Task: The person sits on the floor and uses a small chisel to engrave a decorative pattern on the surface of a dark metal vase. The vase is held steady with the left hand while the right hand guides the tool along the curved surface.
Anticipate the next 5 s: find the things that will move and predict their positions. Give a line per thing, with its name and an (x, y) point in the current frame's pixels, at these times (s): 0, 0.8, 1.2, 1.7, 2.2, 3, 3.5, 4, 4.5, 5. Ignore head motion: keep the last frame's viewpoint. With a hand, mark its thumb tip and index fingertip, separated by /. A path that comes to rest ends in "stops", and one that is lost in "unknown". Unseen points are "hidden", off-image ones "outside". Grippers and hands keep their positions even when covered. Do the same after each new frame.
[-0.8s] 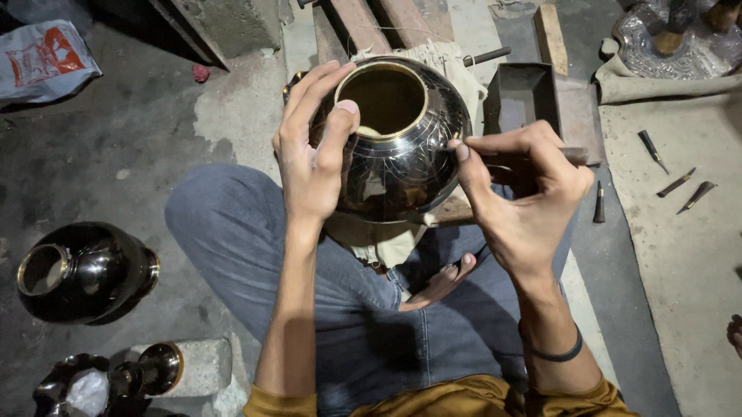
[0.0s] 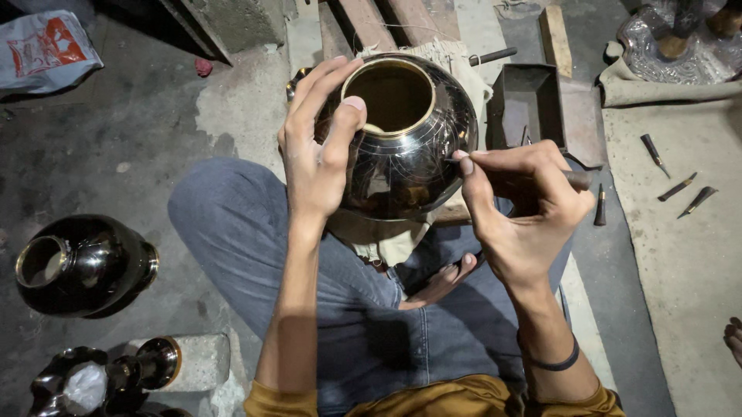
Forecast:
small engraving chisel with brown handle: (522, 174) (542, 156) (528, 136) (493, 154) (479, 122) (477, 123) (477, 121) (480, 123) (494, 131) (507, 140)
left hand: (353, 104)/(353, 68) (355, 100)/(373, 60) (374, 90)/(380, 46) (381, 78)/(412, 57) (379, 69)/(410, 57) (379, 71)/(410, 57) (379, 72)/(410, 58) stops
right hand: (467, 159)/(477, 164) (497, 148)/(503, 145) (485, 138)/(489, 129) (446, 158)/(451, 148) (437, 157)/(425, 134) (437, 161)/(433, 141) (433, 156)/(431, 140) (443, 173)/(443, 147) (454, 176)/(460, 158) (464, 186)/(465, 166)

